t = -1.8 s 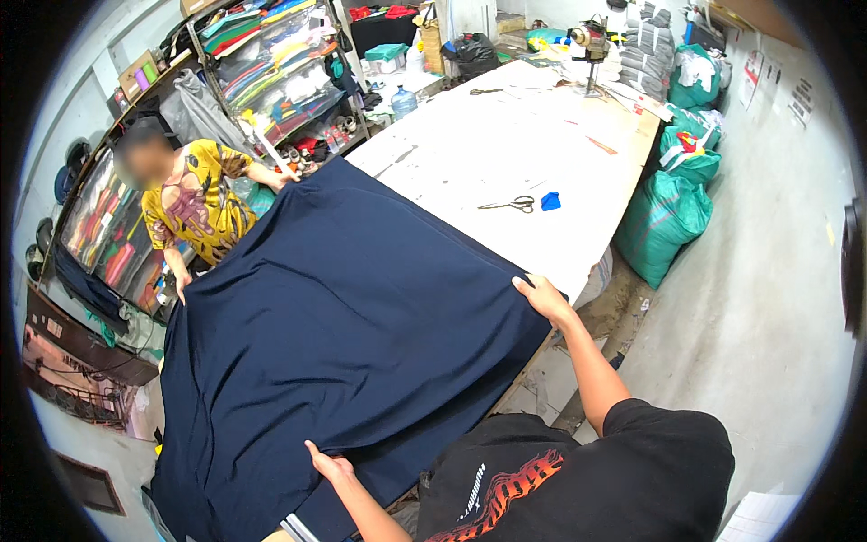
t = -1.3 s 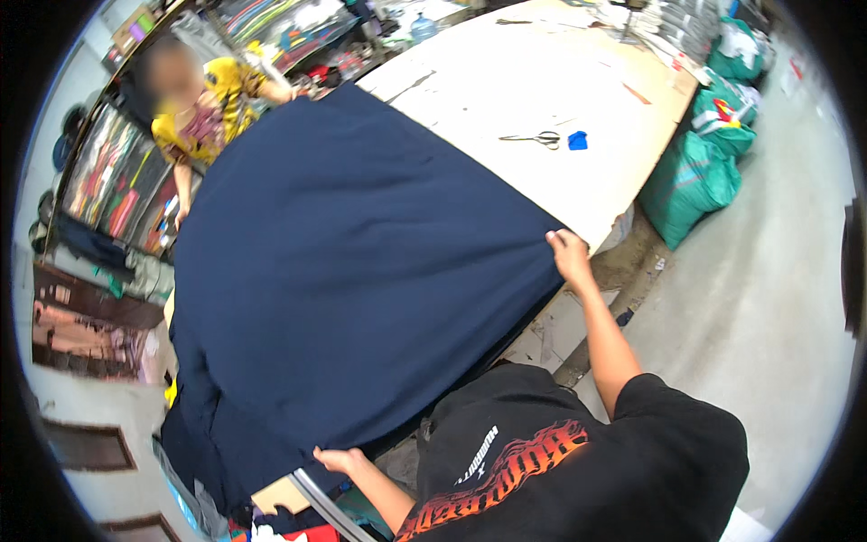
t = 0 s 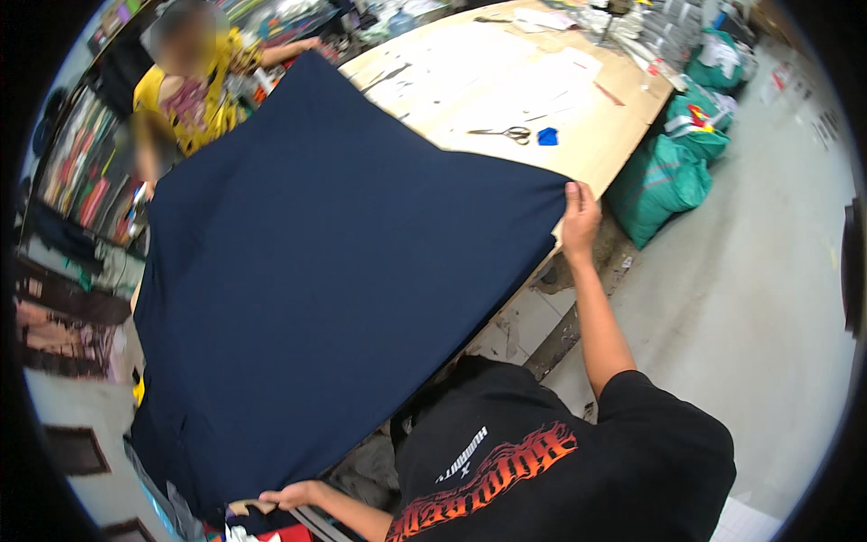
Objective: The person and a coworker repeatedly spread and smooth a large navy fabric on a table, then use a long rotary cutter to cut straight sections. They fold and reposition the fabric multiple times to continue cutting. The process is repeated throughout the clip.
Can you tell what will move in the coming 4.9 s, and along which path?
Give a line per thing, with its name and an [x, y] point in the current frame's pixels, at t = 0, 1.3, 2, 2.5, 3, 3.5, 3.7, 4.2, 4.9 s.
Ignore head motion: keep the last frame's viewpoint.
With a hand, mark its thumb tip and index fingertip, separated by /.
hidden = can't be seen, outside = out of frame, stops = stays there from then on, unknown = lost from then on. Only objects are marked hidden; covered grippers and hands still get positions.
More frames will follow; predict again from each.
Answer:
large navy fabric: [325, 271] [330, 283] [335, 278] [334, 300] [334, 287] [322, 282] [306, 295] stops
left hand: [262, 494]/[274, 490] [289, 487]/[303, 485] [282, 481]/[298, 482] [286, 479]/[298, 487] [291, 480]/[296, 491] [398, 491]/[368, 451] outside outside [262, 478]/[271, 480]
right hand: [574, 183]/[568, 184] [563, 230]/[566, 235] [555, 232]/[559, 235] [559, 229]/[564, 233] [558, 233]/[562, 234] [498, 242]/[506, 220] [495, 236]/[506, 217] [402, 338]/[401, 312] [411, 336]/[411, 310]

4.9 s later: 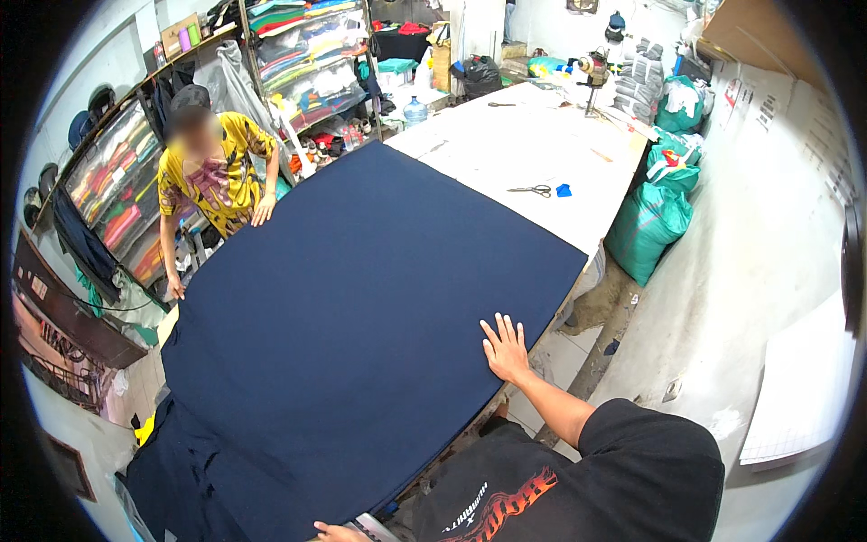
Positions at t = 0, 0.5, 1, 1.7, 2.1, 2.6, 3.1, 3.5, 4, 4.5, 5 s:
large navy fabric: [359, 332] [354, 341] [347, 347] [360, 348] [341, 343] stops
left hand: [314, 521]/[320, 526] [322, 527]/[335, 532] [323, 525]/[328, 526] [320, 533]/[322, 541] [340, 455]/[339, 447] [580, 436]/[579, 431] [544, 451]/[556, 438] [516, 428]/[517, 425] [574, 416]/[568, 421] [529, 459]/[534, 448] [490, 496]/[507, 479]
right hand: [486, 343]/[485, 321] [485, 345]/[484, 323] [486, 343]/[483, 322] [484, 343]/[481, 321] [471, 349]/[473, 328] [434, 375]/[434, 351] stops

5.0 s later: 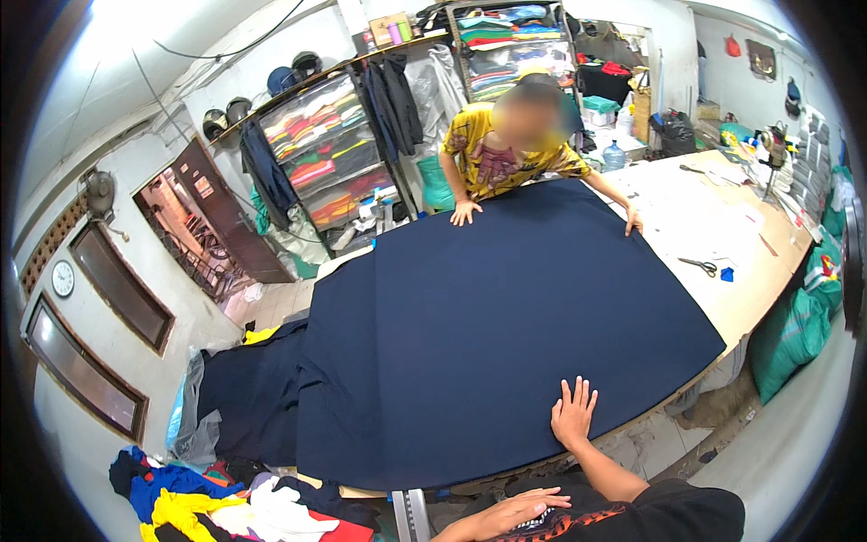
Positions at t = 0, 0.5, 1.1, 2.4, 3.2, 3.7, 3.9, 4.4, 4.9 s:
left hand: [545, 508]/[565, 504] [566, 503]/[586, 496] [554, 529]/[578, 515] [520, 491]/[512, 485] [509, 457]/[500, 470] [504, 453]/[505, 464] [489, 447]/[493, 452] [461, 453]/[468, 455] [404, 453]/[383, 447]

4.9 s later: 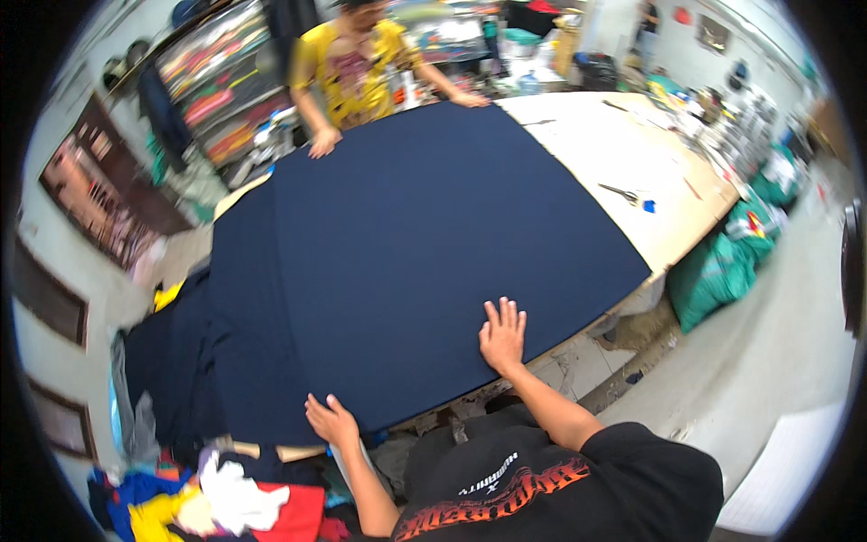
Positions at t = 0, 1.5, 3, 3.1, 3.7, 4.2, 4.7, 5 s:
long metal cutter rail: [355, 474] [355, 474] hidden hidden [293, 286] [291, 320] [287, 355] [406, 393]
long-handled rotary cutter: hidden [274, 173] [279, 306] [267, 289] [273, 132] stops
left hand: [330, 399]/[308, 395] [326, 366]/[331, 386] [276, 323]/[282, 314] [276, 299]/[282, 292] [338, 436]/[332, 430] [354, 497]/[365, 502] [341, 505]/[367, 516] [338, 494]/[348, 497]
right hand: [488, 325]/[492, 302] [489, 327]/[493, 304] [486, 332]/[490, 307] [485, 331]/[489, 307] [482, 332]/[485, 309] [358, 403]/[350, 377] [350, 423]/[333, 407] [415, 382]/[404, 364]

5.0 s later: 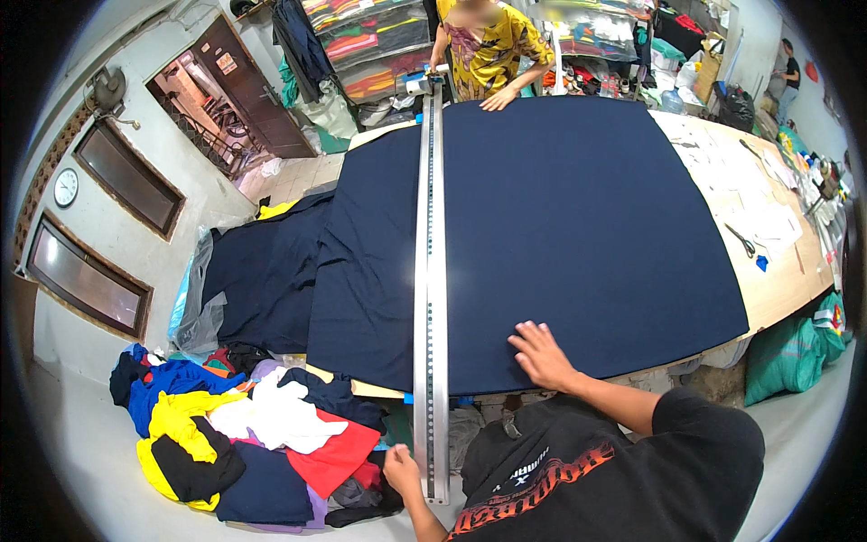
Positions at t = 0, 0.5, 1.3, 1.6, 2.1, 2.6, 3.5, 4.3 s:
large navy fabric: [535, 244] [482, 244] [459, 233] [489, 232] [563, 224] [533, 185] [551, 227] [566, 228]
left hand: [396, 443]/[403, 449] [396, 356]/[390, 367] [685, 314]/[676, 327] [684, 303]/[682, 308] [524, 309]/[523, 304] [520, 294]/[493, 304] [472, 324]/[458, 333] [474, 323]/[449, 324]
right hand: [521, 357]/[516, 337] [563, 334]/[564, 311] [687, 287]/[664, 281] [720, 264]/[716, 261] [746, 275]/[745, 273] [714, 320]/[722, 303] [674, 315]/[680, 301] [693, 306]/[691, 304]

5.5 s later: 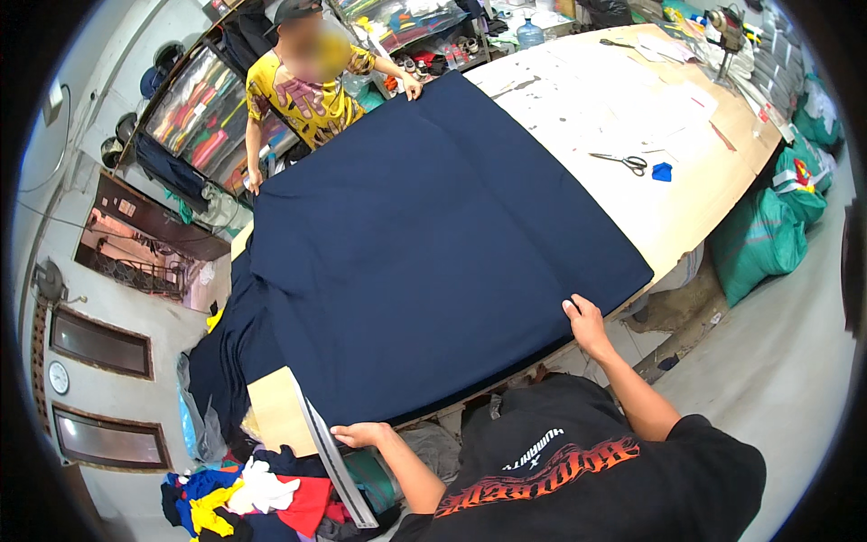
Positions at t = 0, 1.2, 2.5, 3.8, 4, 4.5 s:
large navy fabric: [420, 257] [427, 250] [412, 257] [379, 296] [383, 300] [353, 328]
left hand: [332, 430]/[332, 424] [343, 432]/[334, 429] [348, 430]/[341, 435] [285, 414]/[289, 411] [284, 446]/[294, 446] [306, 433]/[323, 442]
right hand: [564, 305]/[569, 302] [573, 306]/[579, 309] [524, 307]/[524, 283] [480, 347]/[485, 324] [475, 347]/[478, 324] unknown

